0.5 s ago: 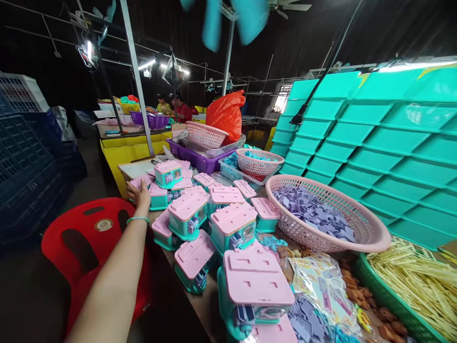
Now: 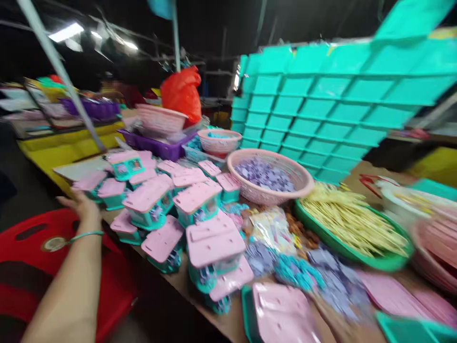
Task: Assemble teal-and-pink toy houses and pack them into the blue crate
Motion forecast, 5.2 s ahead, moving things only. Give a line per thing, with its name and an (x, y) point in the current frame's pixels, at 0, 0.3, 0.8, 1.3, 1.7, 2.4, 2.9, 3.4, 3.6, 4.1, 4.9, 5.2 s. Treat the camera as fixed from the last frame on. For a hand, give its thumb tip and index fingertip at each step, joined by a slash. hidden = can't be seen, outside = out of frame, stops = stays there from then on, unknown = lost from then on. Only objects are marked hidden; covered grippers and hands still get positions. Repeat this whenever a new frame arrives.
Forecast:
open teal toy house body: (418, 331) (418, 331) (420, 331) outside outside outside outside outside outside outside outside outside
right hand: (297, 324)/(302, 289) outside/(330, 309) outside/(447, 338) outside (337, 291)/(327, 289) (361, 284)/(359, 284) outside outside outside outside outside outside

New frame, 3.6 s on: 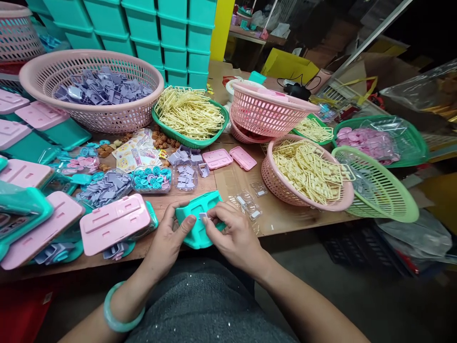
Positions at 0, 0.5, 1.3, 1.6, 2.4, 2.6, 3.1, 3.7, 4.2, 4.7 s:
open teal toy house body: (199, 218) (203, 220) (211, 218) (211, 222) (206, 218) (199, 225) (196, 220) (198, 225) (196, 222) (196, 220)
small purple insert: (203, 217) (206, 218) (212, 222) (215, 221) (199, 213) (195, 220) (189, 218) (188, 225) (187, 221) hidden
purple dispenser housing: (204, 170) (204, 170) (204, 170) (204, 170) (204, 170) (204, 170) (204, 170) (205, 164) (221, 191) (209, 213)
left hand: (194, 214)/(190, 206) (203, 219)/(193, 205) (208, 213)/(195, 198) (211, 214)/(197, 196) (192, 203)/(196, 202) (187, 209)/(190, 205) (179, 210)/(185, 210) (179, 215)/(182, 209) (178, 212)/(182, 211) (190, 209)/(185, 202)
right hand: (204, 216)/(207, 228) (208, 220)/(208, 230) (216, 224)/(218, 238) (218, 224)/(220, 237) (229, 206)/(224, 203) (217, 196)/(215, 200) (201, 175)/(201, 171) (208, 171)/(206, 161) (220, 199)/(219, 183) (211, 217)/(214, 208)

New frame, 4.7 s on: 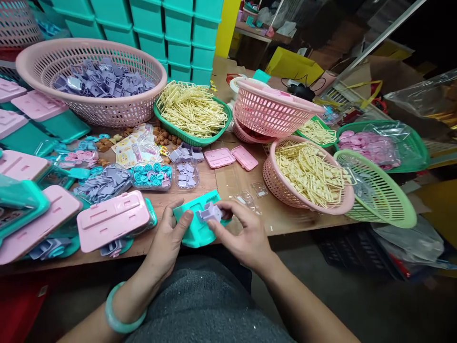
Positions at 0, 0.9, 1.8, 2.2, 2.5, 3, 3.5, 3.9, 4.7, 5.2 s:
open teal toy house body: (198, 219) (203, 221) (205, 221) (208, 225) (207, 228) (206, 229) (206, 220) (208, 219) (206, 218) (211, 218)
purple dispenser housing: (211, 213) (207, 221) (209, 231) (209, 241) (204, 244) (205, 251) (206, 235) (215, 243) stops
left hand: (192, 208)/(186, 201) (200, 213)/(191, 201) (200, 218)/(189, 205) (210, 248)/(190, 210) (207, 255)/(189, 211) (208, 263)/(190, 212) (205, 245)/(192, 205) (209, 243)/(195, 203) (207, 245)/(190, 203) (212, 250)/(201, 202)
right hand: (213, 216)/(215, 208) (210, 236)/(208, 222) (211, 244)/(213, 228) (211, 256)/(214, 244) (211, 249)/(223, 210) (210, 260)/(220, 202) (214, 245)/(208, 228) (214, 253)/(218, 239) stops

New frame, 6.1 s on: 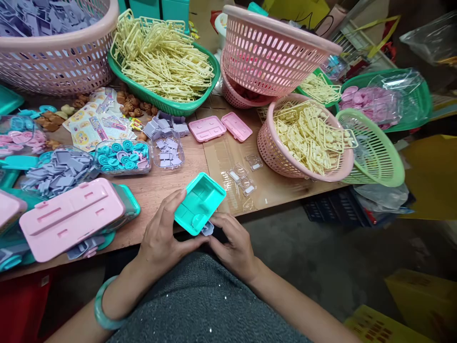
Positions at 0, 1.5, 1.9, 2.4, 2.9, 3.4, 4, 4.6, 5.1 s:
open teal toy house body: (199, 204) (198, 200) (198, 200) (197, 200) (195, 201) (187, 194) (188, 197) (188, 198) (190, 191)
purple dispenser housing: (207, 229) (212, 222) (212, 222) (211, 221) (202, 225) (186, 210) (188, 221) (189, 221) (176, 191)
left hand: (206, 232)/(186, 191) (197, 225)/(193, 200) (196, 224)/(192, 200) (203, 224)/(189, 213) (201, 230)/(172, 185) (193, 220)/(160, 170) (188, 224)/(165, 176) (182, 224)/(166, 181) (168, 191)/(166, 174)
right hand: (206, 232)/(204, 224) (210, 228)/(205, 218) (210, 232)/(218, 195) (211, 227)/(210, 188) (200, 232)/(212, 176) (185, 218)/(196, 169) (195, 221)/(192, 208) (190, 222)/(187, 212) (197, 193)/(193, 160)

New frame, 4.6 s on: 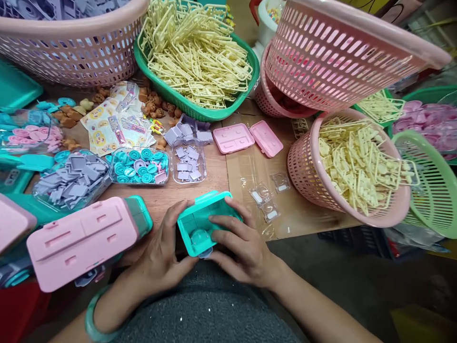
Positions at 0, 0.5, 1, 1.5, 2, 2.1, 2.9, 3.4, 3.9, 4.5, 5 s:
open teal toy house body: (207, 223) (213, 223) (206, 237) (204, 254) (199, 246) (199, 244) (205, 236) (209, 232) (207, 231) (214, 235) (219, 239)
purple dispenser housing: (206, 253) (198, 220) (198, 243) (191, 264) (187, 245) (185, 245) (206, 238) (198, 229) (195, 229) (207, 232) (217, 237)
small brown animal figurine: hidden hidden hidden hidden hidden hidden (234, 225) (239, 226) (226, 219) (234, 224) (242, 229)
left hand: (196, 248)/(185, 204) (189, 222)/(184, 189) (200, 239)/(183, 199) (179, 249)/(184, 215) (169, 232)/(182, 229) (168, 231)/(181, 228) (196, 233)/(188, 220) (191, 223)/(189, 218) (199, 221)/(194, 203) (205, 229)/(198, 213) (215, 232)/(202, 215)
right hand: (207, 254)/(206, 242) (224, 232)/(224, 191) (210, 250)/(217, 199) (207, 269)/(213, 204) (159, 144)/(150, 146) (156, 140)/(149, 140) (231, 230)/(239, 234) (254, 227)/(244, 219) (281, 209)/(282, 203) (280, 227)/(270, 218) (266, 220)/(256, 222)

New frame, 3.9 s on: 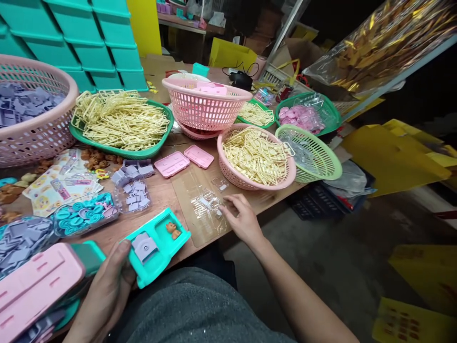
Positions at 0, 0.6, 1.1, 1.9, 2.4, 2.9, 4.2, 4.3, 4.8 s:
open teal toy house body: (157, 246) (162, 246) (162, 246) (161, 251) (150, 263) (142, 269) (143, 252) (143, 252) (154, 234)
purple dispenser housing: (145, 248) (155, 246) (160, 245) (159, 253) (138, 265) (136, 268) (155, 258) stops
small brown animal figurine: (173, 230) (179, 230) (180, 230) (171, 239) (164, 244) (156, 248) (165, 232) (164, 232) hidden
clear plastic window: (216, 207) (200, 208) (196, 210) (180, 236) (166, 247) (159, 252) (167, 233) (166, 232) hidden
left hand: (139, 236)/(146, 228) (144, 240)/(151, 234) (148, 238)/(151, 234) (149, 242)/(152, 228) (119, 253)/(143, 240) (114, 260)/(138, 248) (143, 253)/(140, 244) (141, 251)/(139, 244) (149, 246)/(143, 217)
right hand: (219, 206)/(221, 201) (198, 216)/(201, 214) (194, 216)/(191, 221) (169, 237)/(170, 213) (155, 208)/(155, 204) (73, 224)/(79, 227) (161, 260)/(157, 275) (159, 263)/(155, 275) (188, 207)/(176, 206)

